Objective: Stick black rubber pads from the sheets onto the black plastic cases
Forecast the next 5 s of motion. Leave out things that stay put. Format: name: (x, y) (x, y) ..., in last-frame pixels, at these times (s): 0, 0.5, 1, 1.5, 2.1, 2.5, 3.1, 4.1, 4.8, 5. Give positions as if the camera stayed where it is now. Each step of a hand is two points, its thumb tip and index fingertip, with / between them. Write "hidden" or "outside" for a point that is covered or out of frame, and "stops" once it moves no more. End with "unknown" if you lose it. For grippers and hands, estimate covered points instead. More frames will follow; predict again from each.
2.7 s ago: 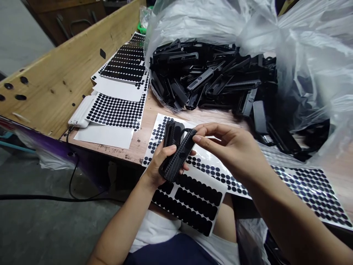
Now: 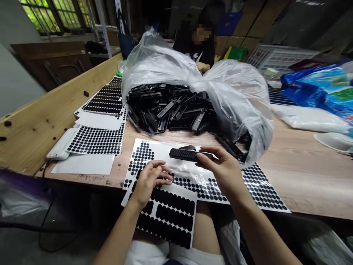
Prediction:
black plastic case: (189, 155) (145, 168) (154, 174) (155, 173) (155, 173) (148, 169) (156, 175) stops
left hand: (163, 166)/(166, 164) (138, 158)/(153, 157) (150, 163)/(161, 173) (151, 164)/(162, 174) (150, 164)/(162, 172) (143, 161)/(157, 173) (153, 165)/(163, 176) (154, 165)/(162, 178) stops
right hand: (199, 153)/(202, 150) (174, 171)/(176, 173) (164, 171)/(168, 173) (153, 173)/(160, 172) (157, 165)/(163, 163) (165, 173)/(167, 175) (159, 160)/(163, 160) (155, 160)/(164, 162) (159, 160)/(163, 161) (161, 160)/(161, 161)

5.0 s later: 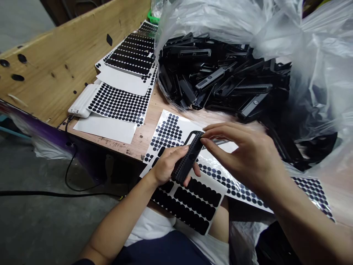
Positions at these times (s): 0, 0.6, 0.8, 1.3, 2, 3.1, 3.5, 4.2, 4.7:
black plastic case: (188, 157) (184, 146) (186, 143) (177, 137) (175, 138) (175, 137) (165, 135) (182, 138) (182, 139)
black plastic case: hidden (214, 141) (214, 152) (186, 151) (184, 154) (183, 155) (169, 144) (186, 158) (185, 158)
left hand: (191, 144)/(194, 161) (189, 140)/(197, 141) (196, 146)/(197, 138) (184, 137)/(193, 147) (185, 140)/(188, 150) (185, 141)/(187, 150) (168, 129)/(180, 137) (188, 143)/(191, 154) (188, 143)/(191, 154)
right hand: (202, 139)/(200, 140) (206, 143)/(208, 136) (205, 136)/(209, 143) (200, 158)/(197, 161) (188, 154)/(191, 156) (183, 152)/(192, 156) (187, 151)/(187, 154) (202, 138)/(202, 142) (198, 138)/(200, 141)

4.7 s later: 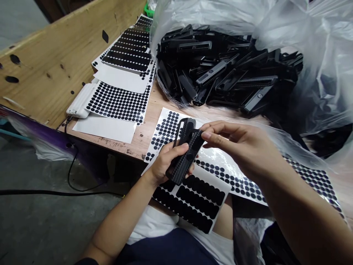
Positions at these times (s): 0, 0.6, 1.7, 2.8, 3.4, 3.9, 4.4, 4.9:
black plastic case: (183, 137) (182, 137) (182, 137) (173, 132) (171, 133) (171, 133) (171, 133) (168, 129)
black plastic case: (186, 157) (186, 157) (183, 158) (181, 135) (182, 135) (182, 135) (182, 135) (175, 129)
black plastic case: (256, 100) (256, 100) (256, 100) (178, 144) (185, 149) (187, 149) (188, 150) (174, 144)
left hand: (189, 141)/(193, 152) (190, 141)/(193, 150) (189, 144)/(192, 157) (189, 136)/(187, 134) (192, 139)/(186, 138) (189, 139)/(185, 138) (191, 140)/(185, 138) (174, 133)/(182, 135)
right hand: (200, 136)/(202, 139) (201, 137)/(201, 138) (204, 123)/(214, 101) (228, 167)/(225, 170) (206, 155)/(207, 157) (193, 156)/(196, 153) (189, 151)/(197, 158) (193, 144)/(197, 146)

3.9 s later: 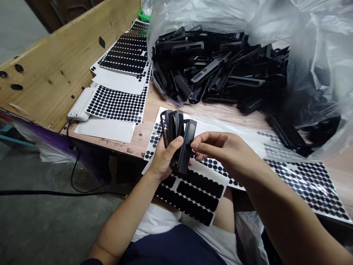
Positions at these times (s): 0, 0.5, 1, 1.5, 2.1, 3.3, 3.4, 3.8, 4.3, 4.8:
black plastic case: (167, 130) (167, 130) (164, 127) (160, 125) (166, 126) (166, 126) (167, 126) (166, 127) (167, 125) (160, 123)
black plastic case: (178, 132) (178, 132) (171, 127) (168, 126) (174, 129) (174, 128) (174, 128) (174, 128) (174, 128) (168, 125)
black plastic case: (186, 146) (186, 148) (172, 143) (172, 142) (179, 147) (179, 148) (179, 148) (177, 148) (174, 148) (173, 135)
left hand: (184, 134)/(181, 135) (186, 135)/(182, 135) (170, 130)/(178, 132) (169, 127)/(177, 133) (177, 133)/(180, 141) (177, 132)/(180, 140) (177, 132)/(181, 140) (176, 132)/(181, 140) (177, 131)/(176, 142) (176, 128)/(177, 125)
right hand: (187, 150)/(192, 148) (184, 146)/(192, 152) (189, 140)/(193, 141) (186, 151)/(185, 154) (189, 128)/(192, 132) (188, 127)/(190, 130) (189, 128)/(190, 129) (190, 129)/(189, 128) (186, 125)/(191, 107) (270, 106)/(275, 101)

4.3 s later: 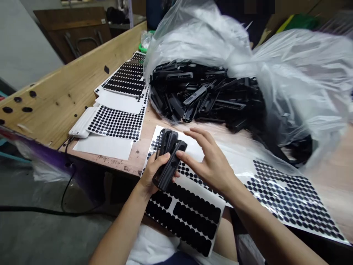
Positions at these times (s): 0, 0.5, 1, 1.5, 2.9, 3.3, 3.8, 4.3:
black plastic case: (163, 145) (157, 143) (156, 142) (153, 145) (151, 146) (151, 146) (147, 143) (157, 144)
black plastic case: (169, 148) (164, 145) (165, 143) (162, 145) (161, 145) (161, 145) (156, 143) (166, 145)
black plastic case: (170, 166) (171, 153) (172, 148) (169, 149) (168, 149) (168, 149) (161, 147) (172, 150)
black plastic case: hidden (255, 124) (177, 166) (173, 160) (175, 158) (175, 160) (164, 154) (176, 163)
left hand: (172, 152)/(172, 160) (171, 148)/(172, 144) (168, 148)/(175, 149) (171, 154)/(172, 145) (174, 154)/(166, 143) (175, 155)/(167, 141) (161, 146)/(168, 146) (174, 156)/(176, 150)
right hand: (180, 145)/(184, 129) (253, 128)/(257, 123) (202, 173)/(190, 159) (184, 152)/(184, 152) (173, 156)/(179, 159) (174, 157)/(183, 153) (179, 168)/(178, 171) (186, 146)/(188, 150)

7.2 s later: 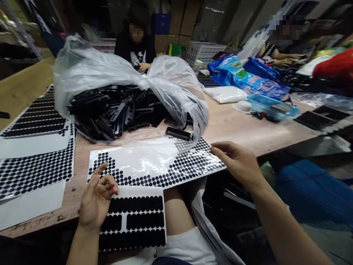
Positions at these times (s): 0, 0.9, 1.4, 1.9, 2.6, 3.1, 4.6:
black plastic case: hidden (133, 162) (123, 197) (91, 181) (99, 180) stops
left hand: (103, 174)/(107, 165) (104, 178)/(113, 168) (117, 193)/(126, 173) (84, 181)/(99, 176) (90, 179)/(104, 166) (89, 180)/(104, 167) (87, 181)/(103, 169)
right hand: (210, 149)/(207, 146) (129, 155)/(119, 161) (105, 199)/(129, 192) (114, 168)/(113, 169) (86, 182)/(103, 178) (84, 185)/(102, 179) (78, 189)/(98, 180)

